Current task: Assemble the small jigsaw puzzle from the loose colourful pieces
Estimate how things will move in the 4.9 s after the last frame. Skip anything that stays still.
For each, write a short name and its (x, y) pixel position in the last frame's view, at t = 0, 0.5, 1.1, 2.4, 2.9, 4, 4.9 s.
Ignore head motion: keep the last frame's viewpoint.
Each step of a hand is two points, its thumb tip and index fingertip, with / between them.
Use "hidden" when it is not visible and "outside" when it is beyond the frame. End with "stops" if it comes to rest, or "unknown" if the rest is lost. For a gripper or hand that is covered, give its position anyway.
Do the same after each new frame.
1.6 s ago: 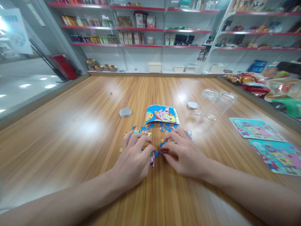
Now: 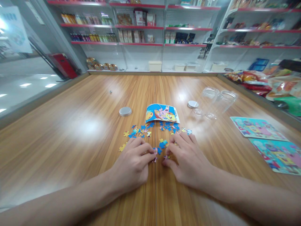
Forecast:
joined cluster of puzzle pieces: (155, 155) (156, 155) (157, 156) (159, 159) (153, 158) (160, 168) (158, 168)
left hand: (148, 156)/(160, 158) (148, 157)/(160, 159) (149, 159)/(159, 162) (150, 161)/(160, 164) (148, 160)/(151, 168) (149, 178)/(153, 181) (149, 172)/(158, 178)
right hand: (166, 159)/(169, 156) (165, 160)/(172, 156) (163, 161)/(169, 156) (163, 161)/(169, 159) (164, 155)/(172, 159) (171, 174)/(169, 175) (187, 188)/(182, 186)

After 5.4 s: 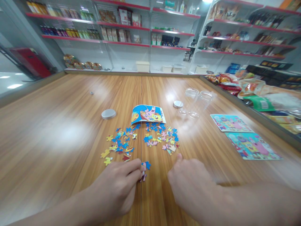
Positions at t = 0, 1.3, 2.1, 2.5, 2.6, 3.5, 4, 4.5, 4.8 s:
left hand: (133, 176)/(144, 181) (133, 180)/(143, 179) (133, 180)/(142, 180) (131, 171)/(144, 168) (131, 166)/(142, 165) (133, 164)/(143, 155) (141, 160)/(148, 145) stops
right hand: (165, 176)/(165, 185) (153, 157)/(161, 155) (156, 153)/(153, 154) (156, 156)/(150, 156) (156, 156)/(150, 157) (157, 152)/(154, 151) (153, 147)/(149, 135) (154, 145)/(150, 138) (160, 142)/(152, 139)

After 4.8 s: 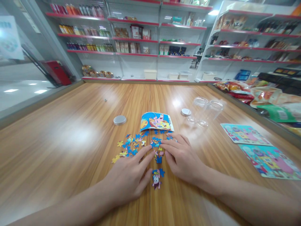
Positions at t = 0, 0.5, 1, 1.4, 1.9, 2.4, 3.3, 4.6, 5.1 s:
right hand: (168, 151)/(160, 146) (172, 141)/(167, 129) (166, 144)/(164, 126) (163, 150)/(159, 131) (164, 153)/(158, 136) (164, 150)/(158, 140) (161, 164)/(152, 155) (161, 163)/(154, 155) (161, 158)/(154, 153)

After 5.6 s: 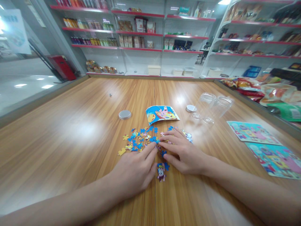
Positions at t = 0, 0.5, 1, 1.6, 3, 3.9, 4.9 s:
blue puzzle piece: (164, 153) (164, 153) (164, 153) (164, 153) (158, 156) (149, 151) (149, 151)
yellow puzzle piece: hidden hidden hidden hidden hidden (165, 142) (164, 148)
left hand: (156, 164)/(159, 150) (158, 174)/(165, 168) (159, 179)/(165, 178) (159, 179)/(165, 178) (159, 178)/(161, 181) (159, 179)/(160, 182) (159, 176)/(161, 179)
right hand: (166, 156)/(158, 147) (167, 147)/(161, 139) (168, 147)/(161, 142) (172, 143)/(166, 138) (172, 157)/(160, 156) (169, 157)/(156, 155) (169, 152)/(163, 148)

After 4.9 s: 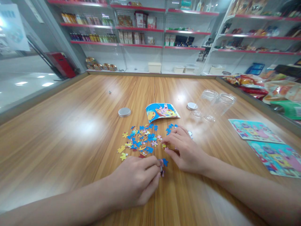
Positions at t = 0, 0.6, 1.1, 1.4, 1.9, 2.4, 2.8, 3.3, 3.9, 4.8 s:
joined cluster of puzzle pieces: (162, 167) (159, 159) (160, 158) (160, 158) (160, 156) (159, 155) (160, 155) (159, 154) (159, 157) (162, 164)
yellow puzzle piece: (164, 146) (165, 158) (164, 156) (165, 156) (169, 155) (166, 154) (167, 153) (165, 153) (166, 156) (165, 148)
left hand: (158, 174)/(161, 177) (154, 165)/(154, 168) (155, 167)/(154, 170) (155, 168)/(156, 169) (154, 167)/(162, 161) (152, 165)/(161, 160) (152, 165)/(160, 160) (153, 164)/(159, 161) (154, 167)/(157, 168) (158, 174)/(165, 172)
right hand: (169, 149)/(163, 146) (169, 158)/(160, 155) (169, 159)/(160, 155) (166, 161)/(161, 156) (163, 160)/(170, 154) (162, 162)/(172, 155) (162, 161)/(170, 153) (163, 160)/(169, 154) (181, 179)/(169, 158) (186, 179)/(174, 155)

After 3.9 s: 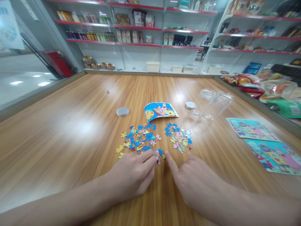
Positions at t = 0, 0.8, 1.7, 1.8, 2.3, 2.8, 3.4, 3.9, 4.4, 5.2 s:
joined cluster of puzzle pieces: (158, 156) (160, 164) (160, 151) (160, 151) (160, 152) (163, 157) (162, 160) (160, 160) (158, 156) (157, 156)
yellow puzzle piece: (164, 156) (163, 147) hidden hidden hidden hidden hidden hidden hidden hidden
pink puzzle piece: hidden (175, 146) (171, 145) (171, 147) (168, 158) (168, 168) (169, 169) (170, 166) (164, 170) (162, 173)
left hand: (153, 166)/(156, 167) (156, 173)/(163, 172) (155, 169)/(161, 158) (155, 169)/(161, 157) (154, 168)/(162, 160) (154, 173)/(167, 166) (153, 175)/(167, 170) (154, 173)/(161, 171) (152, 168)/(158, 167) (152, 169)/(154, 171)
right hand: (180, 178)/(167, 157) (184, 178)/(172, 155) (182, 172)/(171, 148) (182, 172)/(170, 150) (181, 181)/(168, 165) (199, 187)/(173, 168) (195, 190)/(177, 178) (177, 165)/(174, 169) (176, 169)/(168, 169) (169, 175)/(165, 175)

